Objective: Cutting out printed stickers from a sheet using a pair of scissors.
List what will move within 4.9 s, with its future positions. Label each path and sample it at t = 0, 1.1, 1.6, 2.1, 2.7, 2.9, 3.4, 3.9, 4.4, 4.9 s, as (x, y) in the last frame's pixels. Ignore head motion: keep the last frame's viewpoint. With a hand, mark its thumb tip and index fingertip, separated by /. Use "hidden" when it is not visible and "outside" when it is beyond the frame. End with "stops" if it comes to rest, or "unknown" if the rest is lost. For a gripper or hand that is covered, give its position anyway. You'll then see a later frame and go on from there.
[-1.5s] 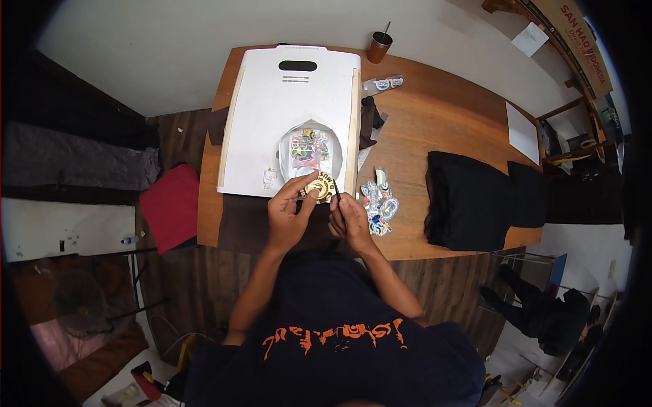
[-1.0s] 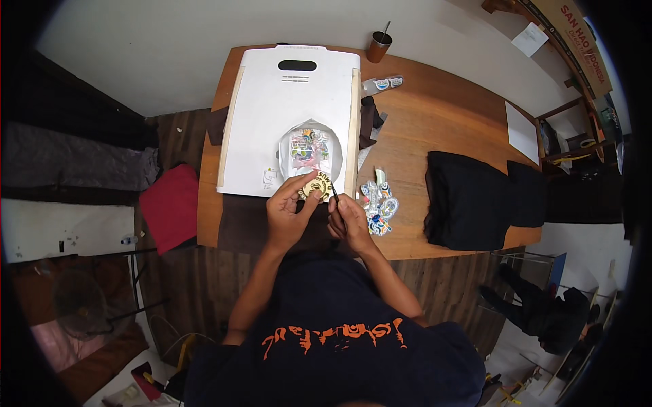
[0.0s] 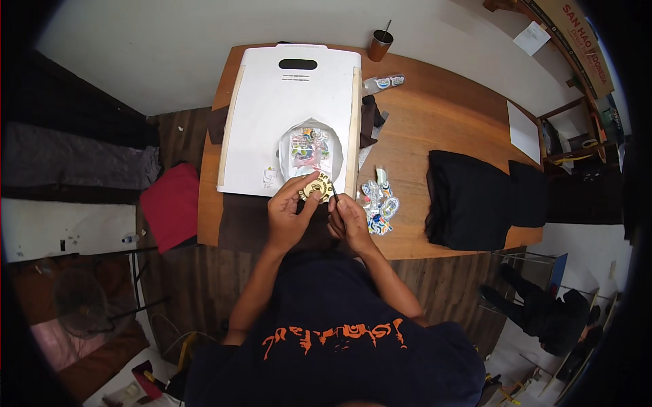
round yellow sticker with black lettering: (318, 187) (318, 235) (365, 211) (355, 209) (332, 204) (332, 199) (325, 185) (321, 183) (319, 177) (320, 176)
small black snip scissors: hidden (342, 239) (380, 218) (378, 220) (366, 212) (366, 205) (347, 195) (341, 189) (339, 184) (338, 183)
left hand: (313, 190)/(313, 171) (311, 234)/(315, 221) (306, 240)/(311, 226) (297, 238)/(303, 226) (328, 201)/(331, 179) (326, 200)/(331, 189) (317, 184)/(318, 165) (311, 181)/(311, 162) stops

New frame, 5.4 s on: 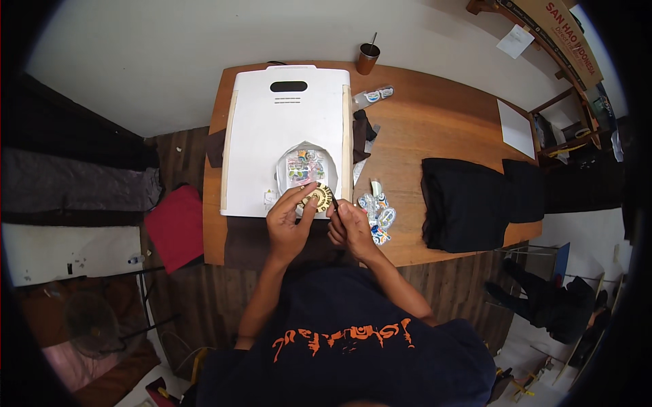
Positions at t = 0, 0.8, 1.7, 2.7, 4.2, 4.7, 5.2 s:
round yellow sticker with black lettering: (317, 200) (316, 203) (338, 211) (358, 214) (310, 228) (308, 225) (305, 221)
small black snip scissors: (335, 202) (338, 205) (356, 218) (374, 215) (348, 225) (346, 222) (347, 219)
right hand: (338, 203)/(325, 214) (343, 205)/(325, 213) (363, 219)/(345, 231) (381, 215)/(364, 226) (324, 222)/(323, 223) (324, 219)/(321, 219) (330, 215)/(324, 213)

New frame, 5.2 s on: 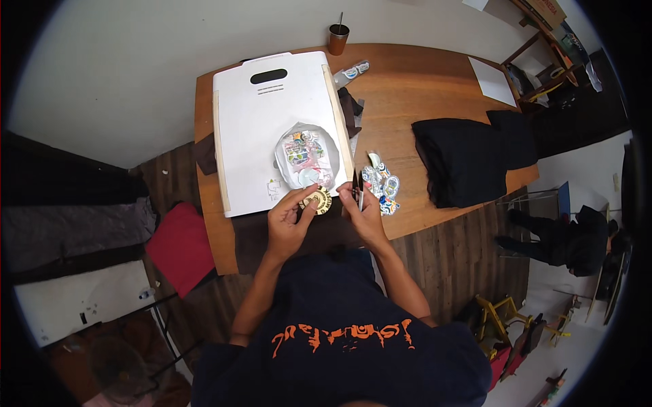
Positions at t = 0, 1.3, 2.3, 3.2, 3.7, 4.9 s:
small black snip scissors: (358, 189) (326, 200) (326, 201) (326, 203) hidden (326, 204)
left hand: (312, 202)/(313, 185) (302, 198)/(300, 178) unknown
right hand: (340, 189)/(333, 189) (332, 202)/(317, 215) stops

